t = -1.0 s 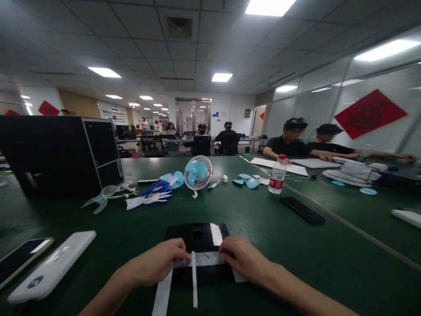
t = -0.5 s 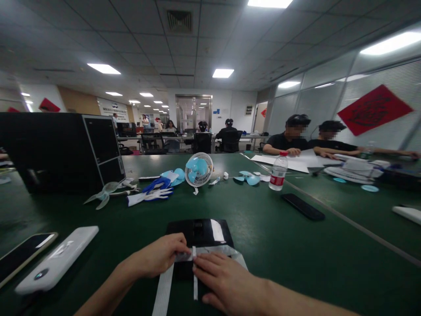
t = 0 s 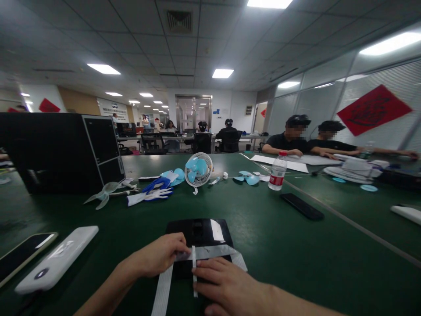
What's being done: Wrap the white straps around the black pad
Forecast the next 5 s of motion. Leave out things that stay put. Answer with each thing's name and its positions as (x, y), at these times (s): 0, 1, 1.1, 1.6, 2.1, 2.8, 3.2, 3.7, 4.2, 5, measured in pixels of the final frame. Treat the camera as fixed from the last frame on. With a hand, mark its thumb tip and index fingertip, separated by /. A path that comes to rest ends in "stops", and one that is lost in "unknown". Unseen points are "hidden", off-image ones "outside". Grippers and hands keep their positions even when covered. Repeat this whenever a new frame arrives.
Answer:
black rectangular pad: (199, 248) (198, 248) (198, 248) (199, 249) (198, 247) (197, 247) (205, 240) (276, 219) (279, 221) (274, 222)
translucent strip with white straps: (199, 252) (200, 254) (200, 254) (200, 255) (198, 254) (199, 253) (204, 246) (268, 215) (270, 217) (269, 209)
left hand: (177, 255)/(192, 258) (170, 262)/(184, 264) (170, 263)/(183, 264) (185, 269)/(193, 261) (175, 278)/(186, 261) (169, 216)/(173, 214) (151, 216)/(152, 214) (159, 223)/(161, 220) (159, 225)/(162, 222) (162, 226)/(164, 222)
right hand: (208, 314)/(190, 284) (232, 286)/(217, 255) (233, 287)/(218, 255) (212, 291)/(202, 259) (221, 283)/(207, 254) (201, 234)/(196, 224) (208, 223)/(205, 219) (278, 207)/(277, 208) (286, 212)/(294, 218) (290, 222)/(289, 228)

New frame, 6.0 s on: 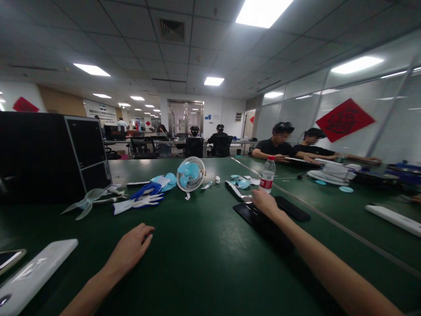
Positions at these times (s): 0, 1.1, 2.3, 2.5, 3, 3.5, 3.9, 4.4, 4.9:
black rectangular pad: (263, 226) (213, 250) (194, 257) stops
translucent strip with white straps: (238, 193) (238, 192) (235, 192) (240, 187) (227, 185) (193, 217) (194, 233) (194, 263) (194, 263)
left hand: (151, 236)/(154, 231) (159, 239)/(161, 234) (177, 254)/(175, 226) (178, 254)/(175, 226) (169, 225)/(168, 213) (161, 212)/(163, 212) (164, 229)/(163, 236) (166, 266)/(161, 271) (167, 266)/(174, 265)
right hand: (251, 198)/(252, 196) (218, 231)/(212, 226) (243, 196)/(242, 198) (247, 191)/(245, 195) (243, 199)/(244, 203) (220, 224)/(226, 232) (222, 231)/(224, 235) (222, 255)/(224, 256) (223, 259)/(223, 254)

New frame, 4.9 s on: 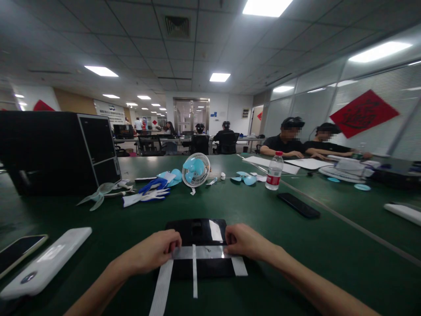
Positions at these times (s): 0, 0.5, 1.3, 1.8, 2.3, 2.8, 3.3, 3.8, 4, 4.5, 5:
black rectangular pad: (197, 248) (197, 248) (196, 248) (197, 249) (197, 249) (197, 250) (197, 250) (195, 252) (195, 251) (196, 250) (232, 219)
translucent strip with white straps: (199, 252) (197, 252) (196, 251) (197, 251) (198, 252) (198, 253) (198, 253) (198, 252) (198, 253) (199, 252) (226, 216)
left hand: (173, 254)/(180, 255) (176, 254)/(191, 260) (178, 256)/(191, 260) (187, 257)/(196, 262) (182, 259)/(186, 264) (178, 258)/(181, 260) (177, 256)/(179, 257) (175, 255)/(177, 255) (174, 240)/(175, 243) (153, 220)/(154, 223) (153, 222)/(154, 223)
right hand: (228, 251)/(228, 247) (206, 271)/(193, 257) (203, 293)/(190, 266) (203, 292)/(191, 254) (223, 281)/(209, 255) (235, 272)/(223, 256) (235, 273)/(223, 255) (234, 264)/(225, 247) (222, 245)/(215, 233) (197, 229)/(194, 225) (234, 204)/(233, 204)

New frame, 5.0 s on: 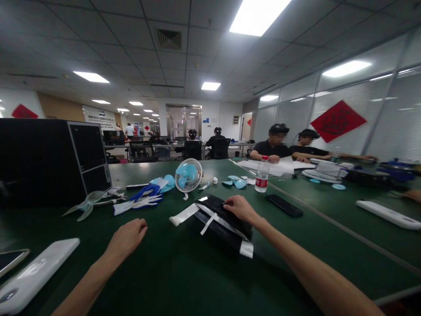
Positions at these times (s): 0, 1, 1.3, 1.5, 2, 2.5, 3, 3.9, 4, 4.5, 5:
black rectangular pad: (222, 220) (264, 215) (264, 215) (263, 215) (263, 215) (263, 215) (263, 215) (263, 220) (264, 221) (199, 252) (195, 257)
translucent strip with white straps: (217, 219) (253, 212) (253, 212) (252, 212) (253, 212) (250, 196) (241, 182) (237, 189) stops
left hand: (146, 229)/(146, 230) (147, 232)/(148, 232) (147, 232)/(148, 232) (147, 231)/(148, 233) (148, 233)/(149, 233) (148, 232)/(149, 234) (141, 231)/(140, 232) (137, 236)/(136, 230) (138, 234)/(137, 228) (165, 237)/(165, 224) (174, 253)/(174, 229)
right hand: (225, 206)/(224, 207) (271, 199)/(278, 203) (271, 197)/(275, 201) (261, 202)/(263, 206) (267, 225)/(274, 226) (270, 204)/(270, 207) (246, 185)/(246, 184) (266, 207)/(268, 206) (263, 208)/(266, 207) (198, 231)/(196, 229) (210, 211)/(210, 207)

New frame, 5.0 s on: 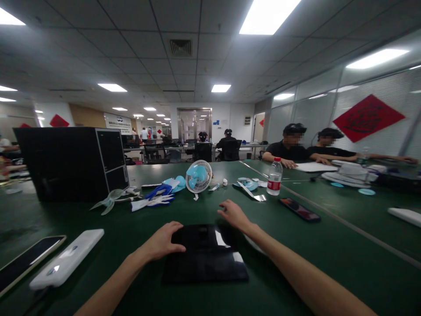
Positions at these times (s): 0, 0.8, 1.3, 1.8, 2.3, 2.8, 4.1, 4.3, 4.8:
black rectangular pad: (205, 252) (205, 248) (205, 241) (203, 247) (203, 251) stops
translucent strip with white straps: (247, 190) (245, 188) (249, 180) (234, 177) (205, 189) (201, 214) (203, 257) stops
left hand: (185, 248)/(185, 226) (184, 247)/(184, 225) (184, 246)/(185, 225) (184, 245)/(184, 224) (171, 211)/(168, 196) (178, 214)/(178, 220) (185, 261)/(191, 267) (187, 260)/(189, 268) (186, 261)/(192, 265)
right hand: (220, 211)/(219, 207) (246, 200)/(251, 201) (254, 192)/(255, 187) (251, 191)/(249, 183) (233, 205)/(225, 196) (232, 219)/(227, 216) (217, 264)/(208, 262) (203, 290)/(193, 269) (219, 287)/(211, 270)

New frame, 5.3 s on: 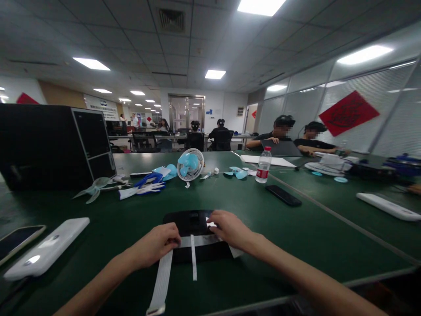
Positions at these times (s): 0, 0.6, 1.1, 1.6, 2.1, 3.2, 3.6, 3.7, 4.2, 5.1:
black rectangular pad: (193, 234) (198, 231) (259, 207) (265, 208) (263, 209) (263, 209) (264, 209) (265, 209) (225, 223) (193, 239)
translucent strip with white straps: (196, 241) (200, 235) (254, 203) (257, 205) (257, 207) (237, 175) (237, 182) stops
left hand: (177, 244)/(181, 248) (154, 206)/(155, 204) (159, 212)/(162, 209) (158, 213)/(159, 211) (160, 213)/(161, 211) (159, 219)/(161, 218) (160, 220)/(163, 218) (161, 220)/(163, 218) (167, 217)/(168, 214) (175, 236)/(175, 214)
right hand: (211, 228)/(206, 227) (201, 209)/(199, 203) (264, 196)/(264, 197) (270, 197)/(277, 200) (278, 217)/(286, 224) (245, 179)/(244, 180) (261, 194)/(264, 192) (268, 199)/(270, 197) (229, 210)/(228, 209) (234, 192)/(238, 191)

